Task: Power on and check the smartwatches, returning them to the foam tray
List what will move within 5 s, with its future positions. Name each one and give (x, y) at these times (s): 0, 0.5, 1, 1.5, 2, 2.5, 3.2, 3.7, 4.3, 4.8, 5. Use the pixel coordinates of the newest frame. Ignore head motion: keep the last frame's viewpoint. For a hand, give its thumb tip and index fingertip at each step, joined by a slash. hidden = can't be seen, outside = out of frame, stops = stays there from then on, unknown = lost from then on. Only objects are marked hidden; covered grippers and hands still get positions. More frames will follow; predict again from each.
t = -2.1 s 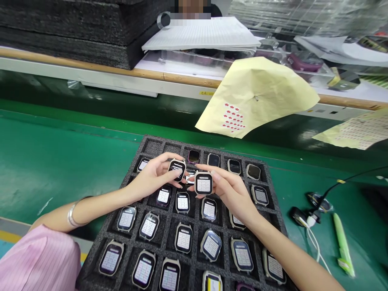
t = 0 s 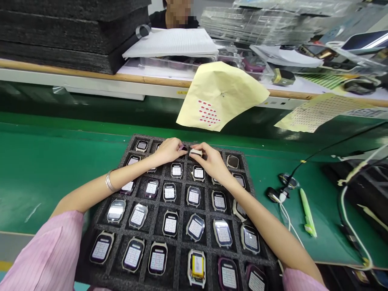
purple smartwatch: (184, 149) (178, 156) (178, 155) (177, 155) (177, 157) (178, 156) (178, 155) (180, 153) (181, 154) (176, 157) (176, 158)
silver smartwatch: (196, 153) (201, 151) (199, 157) (199, 158) (199, 159) (199, 158) (199, 159) (198, 157) (201, 157) (194, 160) (195, 161)
left hand: (187, 151)/(182, 152) (188, 148)/(188, 147) (186, 161)/(187, 148) (184, 160)/(188, 147) (183, 160)/(188, 148) (182, 161)/(188, 149) (186, 160)/(188, 147) (182, 155)/(185, 145) (181, 160)/(185, 147) (182, 164)/(186, 153) (183, 166)/(186, 155)
right hand: (192, 152)/(194, 152) (205, 146)/(200, 139) (201, 156)/(194, 145) (201, 159)/(194, 147) (200, 159)/(194, 147) (199, 160)/(193, 147) (200, 158)/(193, 148) (201, 154)/(194, 145) (201, 155)/(197, 146) (198, 162)/(192, 149) (197, 165)/(192, 152)

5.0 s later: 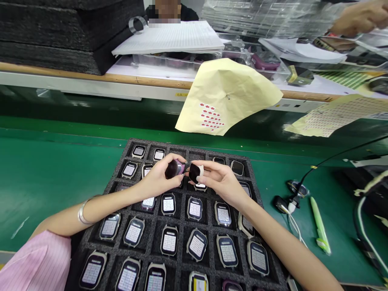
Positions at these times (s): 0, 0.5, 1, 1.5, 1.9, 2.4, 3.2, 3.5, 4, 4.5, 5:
purple smartwatch: (174, 169) (174, 167) (173, 168) (174, 168) (173, 166) (175, 165) (179, 166) (180, 167) (179, 167) (179, 166) (180, 160)
silver smartwatch: (196, 172) (197, 172) (197, 173) (197, 173) (197, 172) (195, 171) (199, 169) (200, 172) (200, 172) (200, 171) (202, 155)
left hand: (182, 176)/(186, 164) (180, 174)/(185, 163) (180, 176)/(187, 161) (180, 175)/(186, 162) (180, 173)/(185, 159) (185, 166)/(184, 158) (179, 171)/(185, 157) (180, 174)/(187, 157) (187, 168)/(188, 156) (185, 167)/(186, 155) (188, 169)/(186, 146)
right hand: (197, 178)/(192, 162) (198, 177)/(193, 162) (198, 177)/(193, 162) (198, 177)/(192, 162) (197, 175)/(193, 161) (200, 172)/(193, 159) (201, 170)/(195, 155) (199, 168)/(194, 158) (205, 162)/(196, 158) (205, 162)/(195, 157) (195, 164)/(195, 145)

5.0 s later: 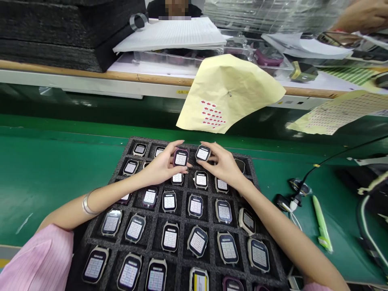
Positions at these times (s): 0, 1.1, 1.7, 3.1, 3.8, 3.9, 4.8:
silver smartwatch: hidden (227, 160) (198, 163) (190, 174) (189, 176) (188, 173) (194, 173)
silver smartwatch: (240, 165) (252, 173) (223, 169) (219, 186) (220, 182) (220, 182) (221, 179)
left hand: (189, 166)/(187, 143) (230, 166)/(227, 164) (205, 166)/(207, 158) (196, 181)/(204, 160) (194, 179)/(202, 161) (194, 180)/(202, 161) (194, 179)/(198, 162)
right hand: (196, 161)/(195, 143) (251, 165)/(251, 163) (224, 167)/(218, 147) (222, 187)/(209, 165) (220, 183)/(210, 164) (220, 184)/(210, 165) (220, 179)/(213, 158)

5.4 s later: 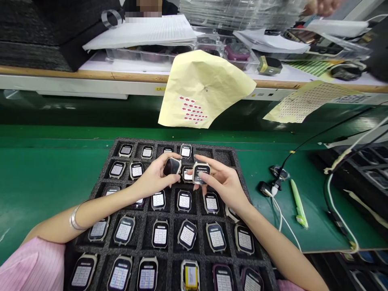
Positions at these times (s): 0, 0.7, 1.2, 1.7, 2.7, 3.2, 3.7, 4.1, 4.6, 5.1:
silver smartwatch: (172, 167) (170, 169) (169, 167) (168, 165) (164, 158) (172, 163) (175, 166) (171, 167) (186, 182) (192, 190)
left hand: (180, 175)/(181, 158) (178, 176)/(182, 161) (176, 171)/(181, 155) (176, 169)/(180, 150) (172, 160)/(175, 146) (177, 166)/(179, 151) (176, 173)/(181, 155) (182, 177)/(180, 156) (193, 203)/(194, 170) (199, 212)/(201, 178)
right hand: (200, 172)/(195, 155) (203, 168)/(195, 155) (203, 170)/(195, 156) (203, 168)/(195, 155) (202, 168)/(194, 154) (203, 166)/(195, 153) (204, 164)/(196, 153) (201, 168)/(194, 153) (193, 184)/(180, 175) (202, 195)/(185, 191)

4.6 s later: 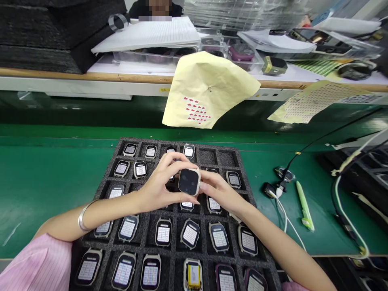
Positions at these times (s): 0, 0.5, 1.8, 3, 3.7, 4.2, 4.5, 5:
silver smartwatch: (189, 182) (196, 190) (195, 190) (190, 184) (191, 183) (190, 184) (184, 176) (177, 167)
silver smartwatch: hidden hidden (191, 167) (193, 167) (197, 165) (197, 167) (201, 169) (209, 172)
left hand: (197, 202)/(198, 169) (203, 212)/(205, 178) (202, 213)/(204, 177) (197, 196)/(197, 171) (196, 190)/(198, 170) (195, 191)/(198, 170) (194, 188)/(191, 167) (182, 173)/(184, 153)
right hand: (196, 184)/(183, 175) (205, 194)/(189, 190) (205, 195)/(191, 191) (199, 186)/(186, 184) (191, 187)/(184, 175) (194, 178)/(186, 177) (207, 165)/(200, 151) (208, 165)/(203, 154)

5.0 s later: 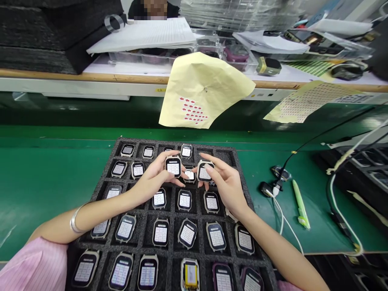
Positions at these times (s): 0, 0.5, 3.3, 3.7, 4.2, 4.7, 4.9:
silver smartwatch: (173, 167) (173, 165) hidden (175, 184) (173, 183) stops
silver smartwatch: (205, 171) (203, 171) (221, 190) (215, 191) (210, 191) (213, 195) (209, 199)
right hand: (205, 164)/(199, 153) (206, 166)/(198, 153) (220, 204)/(219, 162) (211, 190)/(207, 167) (206, 201)/(207, 163) (216, 191)/(206, 171) (214, 200)/(206, 173)

